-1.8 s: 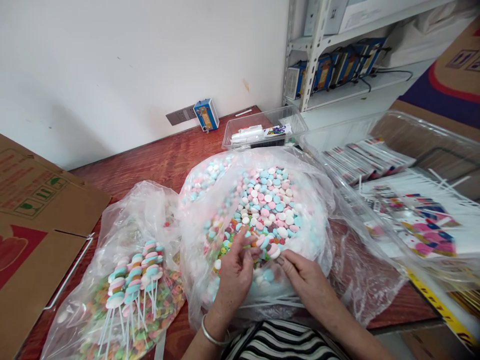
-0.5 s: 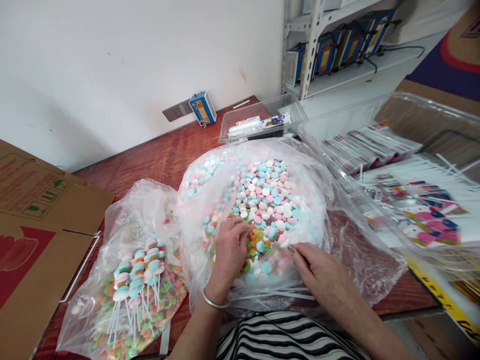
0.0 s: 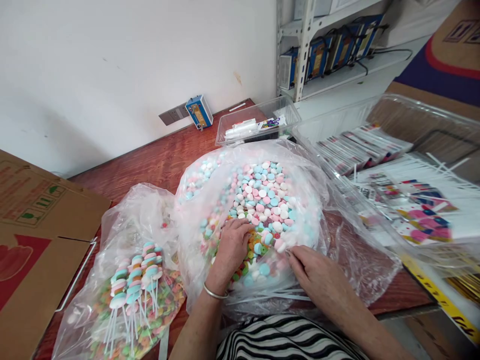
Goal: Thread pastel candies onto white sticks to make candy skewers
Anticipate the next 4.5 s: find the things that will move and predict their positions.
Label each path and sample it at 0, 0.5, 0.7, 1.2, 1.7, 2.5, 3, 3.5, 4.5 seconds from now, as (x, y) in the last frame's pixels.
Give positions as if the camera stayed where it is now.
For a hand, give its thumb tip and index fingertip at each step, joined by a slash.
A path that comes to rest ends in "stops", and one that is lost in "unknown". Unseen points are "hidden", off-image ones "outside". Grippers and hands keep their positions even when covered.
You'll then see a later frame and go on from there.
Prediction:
white stick with pastel candies: (273, 240) (272, 240) (271, 239) (273, 240) (269, 242) (270, 241) (266, 244) (269, 243) (287, 226)
left hand: (249, 233)/(257, 231) (255, 233)/(257, 234) (256, 234)/(260, 234) (250, 235)/(256, 235) (256, 234)/(256, 231) (246, 233)/(244, 232) (250, 232)/(249, 233) (251, 220)/(262, 230) (252, 194)/(257, 195)
right hand: (291, 254)/(291, 266) (290, 255)/(291, 265) (288, 253)/(286, 263) (290, 253)/(292, 267) (287, 256)/(288, 270) (288, 257)/(289, 270) (283, 260)/(279, 270) (279, 261)/(270, 263) (297, 241)/(297, 253)

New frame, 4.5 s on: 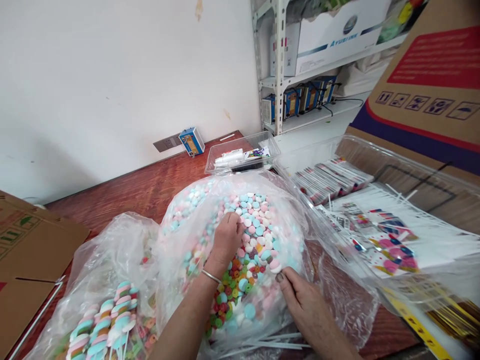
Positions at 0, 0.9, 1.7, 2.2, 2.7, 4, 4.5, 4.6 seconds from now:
white stick with pastel candies: (270, 259) (274, 255) (263, 268) (256, 276) (255, 277) (244, 279) (137, 305) (109, 320)
white round candy: hidden hidden (239, 256) (230, 254) (238, 255) (229, 260) (136, 294) (113, 310)
left hand: (237, 224)/(241, 224) (245, 224)/(248, 219) (242, 258)/(240, 254) (232, 256)/(230, 252) (236, 264)/(237, 254) (222, 260)/(238, 268) (140, 289)/(146, 271) (119, 306)/(118, 287)

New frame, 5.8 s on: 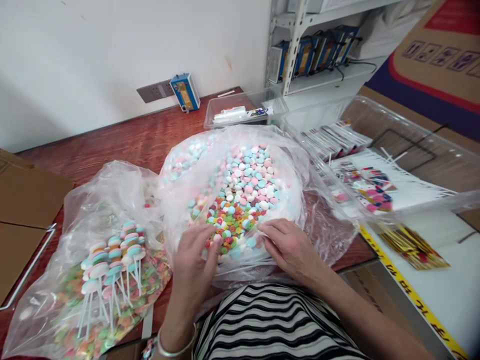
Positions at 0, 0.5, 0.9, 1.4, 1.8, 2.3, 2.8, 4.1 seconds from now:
white stick with pastel candies: hidden (253, 264) (268, 253) (250, 246) (279, 240) (308, 209) (299, 215) (291, 208)
pink and blue round candy: hidden hidden hidden hidden hidden hidden (256, 175) (264, 203)
left hand: (216, 241)/(217, 229) (237, 252)/(242, 248) (247, 253)/(247, 245) (237, 242)/(237, 238) (267, 270)/(293, 267) (249, 188)/(251, 192) (258, 174)/(258, 174) (270, 206)/(262, 197)
right hand: (266, 240)/(258, 235) (275, 263)/(269, 262) (297, 261)/(287, 257) (270, 256)/(262, 253) (279, 222)/(267, 229) (309, 217)/(294, 221) (302, 216)/(285, 225) (282, 209)/(274, 207)

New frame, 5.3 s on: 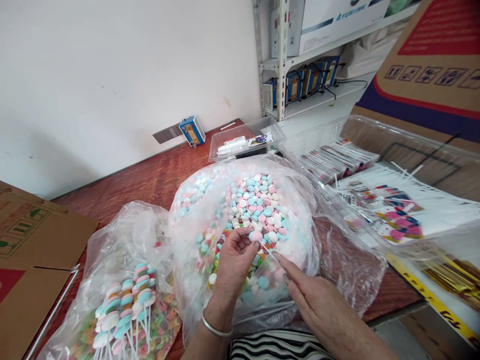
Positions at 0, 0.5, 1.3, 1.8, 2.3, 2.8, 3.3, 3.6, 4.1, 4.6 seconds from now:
white stick with pastel candies: (271, 254) (275, 258) (265, 267) (258, 277) (255, 279) (254, 277) (255, 291) (252, 292) (256, 271) (274, 252)
pink and blue round candy: (255, 236) (262, 240) (270, 268) (262, 281) (257, 281) (256, 278) (259, 292) (256, 294) (259, 273) (276, 255)
left hand: (263, 241)/(254, 233) (267, 245)/(263, 238) (225, 257)/(234, 247) (227, 262)/(236, 261) (229, 273)/(235, 273) (230, 278)/(238, 271) (229, 291)/(232, 291) (230, 274)/(226, 274) (243, 261)/(240, 262) (258, 231)/(261, 240)
right hand: (289, 278)/(271, 253) (281, 272)/(266, 250) (276, 273)/(278, 285) (269, 289)/(272, 299) (266, 285)/(270, 299) (263, 283)/(266, 294) (267, 301)/(275, 320) (264, 303)/(271, 323) (265, 279)/(262, 292) (280, 261)/(281, 276)

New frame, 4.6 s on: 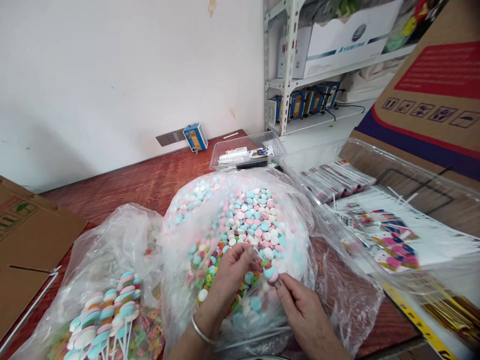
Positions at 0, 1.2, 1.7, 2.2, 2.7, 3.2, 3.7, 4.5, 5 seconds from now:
white stick with pastel candies: (269, 271) (282, 268) (290, 248) (279, 252) (268, 273) (268, 274) (268, 273) (267, 273) (262, 272)
pink and blue round candy: (271, 274) (283, 270) (292, 249) (280, 253) (271, 277) (270, 277) (270, 276) (271, 277) (266, 276)
pink and white round candy: hidden hidden (256, 230) (257, 248) (249, 244) (250, 245) (253, 248) (260, 264) (255, 264)
left hand: (254, 247)/(257, 257) (242, 216)/(241, 212) (260, 230)/(255, 226) (264, 253)/(256, 241) (255, 248)/(250, 240) (257, 250)/(250, 242) (258, 253)/(255, 247) (251, 278)/(255, 257) (208, 270)/(218, 265)
right hand: (275, 282)/(275, 298) (290, 278)/(290, 294) (287, 259)/(282, 262) (282, 265)/(275, 272) (278, 289)/(277, 309) (277, 290)/(276, 308) (271, 287)/(273, 303) (274, 284)/(275, 296) (271, 284)/(275, 299)

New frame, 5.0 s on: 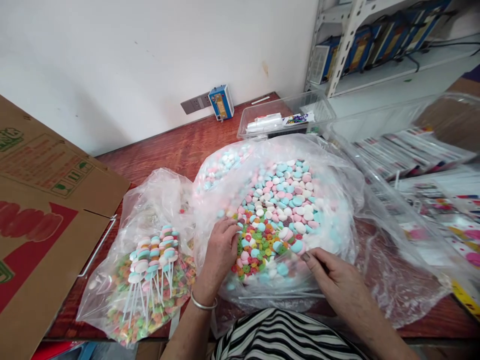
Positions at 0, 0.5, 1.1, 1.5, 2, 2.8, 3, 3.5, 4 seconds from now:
white stick with pastel candies: (293, 243) (285, 247) (278, 251) (277, 249) (275, 250) (280, 247) (279, 246) (272, 248) (271, 247)
pink and blue round candy: (298, 247) (290, 251) (282, 255) (282, 253) (279, 254) (285, 252) (284, 252) (277, 252) (274, 250)
pink and white round candy: (286, 235) (277, 239) (269, 244) (269, 241) (266, 243) (274, 238) (272, 238) (263, 241) (263, 238)
left hand: (236, 233)/(246, 231) (241, 236)/(248, 230) (246, 238)/(250, 236) (250, 238)/(257, 234) (256, 243)/(259, 240) (233, 224)/(235, 225) (234, 222)/(236, 225) (255, 231)/(252, 235) (256, 228)/(262, 226)
right hand: (304, 255)/(305, 269) (298, 259)/(299, 274) (292, 261)/(295, 275) (292, 259)/(295, 271) (290, 259)/(291, 272) (293, 262)/(285, 267) (292, 261)/(288, 270) (287, 260)/(286, 273) (291, 265)/(278, 257)

